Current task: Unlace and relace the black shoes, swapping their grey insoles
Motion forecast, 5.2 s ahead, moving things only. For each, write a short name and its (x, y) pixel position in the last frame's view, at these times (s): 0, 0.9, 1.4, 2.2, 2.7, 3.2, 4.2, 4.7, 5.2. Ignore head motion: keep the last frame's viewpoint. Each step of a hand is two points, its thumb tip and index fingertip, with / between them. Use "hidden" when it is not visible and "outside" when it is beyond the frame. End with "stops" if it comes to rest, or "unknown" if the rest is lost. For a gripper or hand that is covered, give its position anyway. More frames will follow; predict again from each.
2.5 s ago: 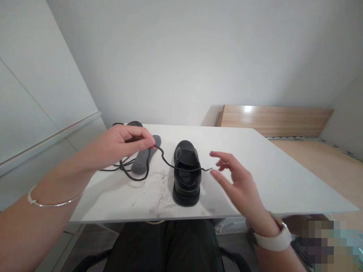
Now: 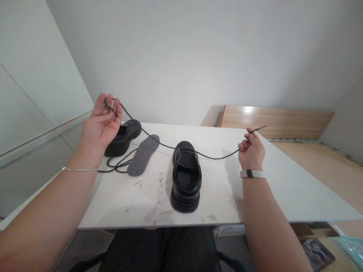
black shoelace: (176, 149) (182, 150) (186, 150) stops
left hand: (116, 113)/(104, 97) (167, 140)/(168, 144) (175, 153)/(175, 156) (174, 152)/(177, 154) (175, 152)/(179, 152) (174, 154)/(176, 156) (174, 153)/(177, 155) (175, 152)/(178, 153) (176, 150)/(179, 152)
right hand: (247, 134)/(248, 130) (201, 148)/(198, 148) (197, 153)/(198, 153) (200, 157)/(200, 156) (198, 155)/(200, 156) (199, 157)/(200, 158) (199, 157)/(200, 158) (198, 153)/(198, 154) (198, 153)/(197, 154)

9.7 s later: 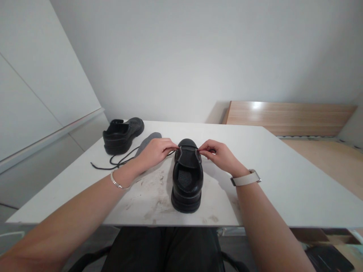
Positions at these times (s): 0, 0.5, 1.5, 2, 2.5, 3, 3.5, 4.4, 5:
black shoelace: (188, 147) (188, 146) (187, 147) (186, 148) (187, 147) (186, 147) (182, 146) (177, 148) (174, 151)
left hand: (176, 148)/(179, 150) (178, 148)/(179, 149) (175, 147)/(181, 151) (174, 148)/(184, 151) (178, 149)/(182, 149) (175, 149)/(180, 152) (190, 132)/(187, 126) unknown
right hand: (200, 151)/(199, 153) (201, 152)/(199, 153) (201, 151)/(196, 152) (197, 152)/(193, 151) (200, 155)/(194, 153) (198, 151)/(194, 153) (189, 132)/(190, 132) (181, 141)/(183, 141) (179, 148)/(179, 147)

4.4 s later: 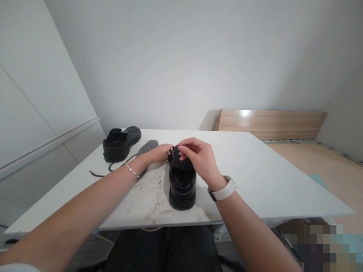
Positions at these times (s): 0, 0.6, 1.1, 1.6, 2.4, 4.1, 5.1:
black shoelace: (174, 153) (171, 155) (171, 146) (173, 138) (178, 139) (189, 112) (181, 114)
right hand: (177, 146)/(179, 146) (175, 152)/(175, 152) (175, 152)/(174, 153) (190, 134)/(189, 135) (185, 127)/(182, 127) (206, 5)/(209, 6) unknown

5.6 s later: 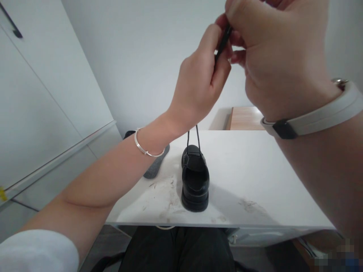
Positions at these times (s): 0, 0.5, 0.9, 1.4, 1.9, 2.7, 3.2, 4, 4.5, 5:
black shoelace: (193, 138) (195, 148) (193, 154) (189, 154) stops
left hand: (223, 53)/(233, 58) (148, 54)/(163, 64) (152, 132)/(154, 141) (160, 140)/(164, 139) (179, 158)/(181, 159) (180, 157)/(181, 157) (180, 157)/(180, 159) (178, 156)/(187, 154) (180, 159)/(186, 158) (178, 157)/(181, 159)
right hand: (233, 11)/(239, 15) (305, 48)/(306, 65) (234, 153)/(239, 160) (207, 156)/(211, 161) (202, 154)/(201, 156) (201, 156)/(200, 157) (202, 156)/(198, 157) (198, 160)/(196, 158) (202, 159)/(197, 157) (199, 158)/(195, 162)

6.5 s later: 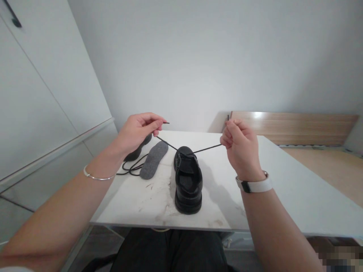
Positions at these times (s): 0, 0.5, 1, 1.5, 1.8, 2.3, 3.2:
left hand: (164, 123)/(165, 124) (160, 146)/(159, 146) (175, 163)/(175, 165) (177, 162)/(176, 164) (177, 163)/(178, 164) stops
right hand: (225, 121)/(230, 128) (215, 156)/(214, 157) (201, 164)/(200, 165) (198, 164)/(198, 165) (199, 165)/(199, 166) (201, 164)/(200, 166) (200, 160)/(196, 161)

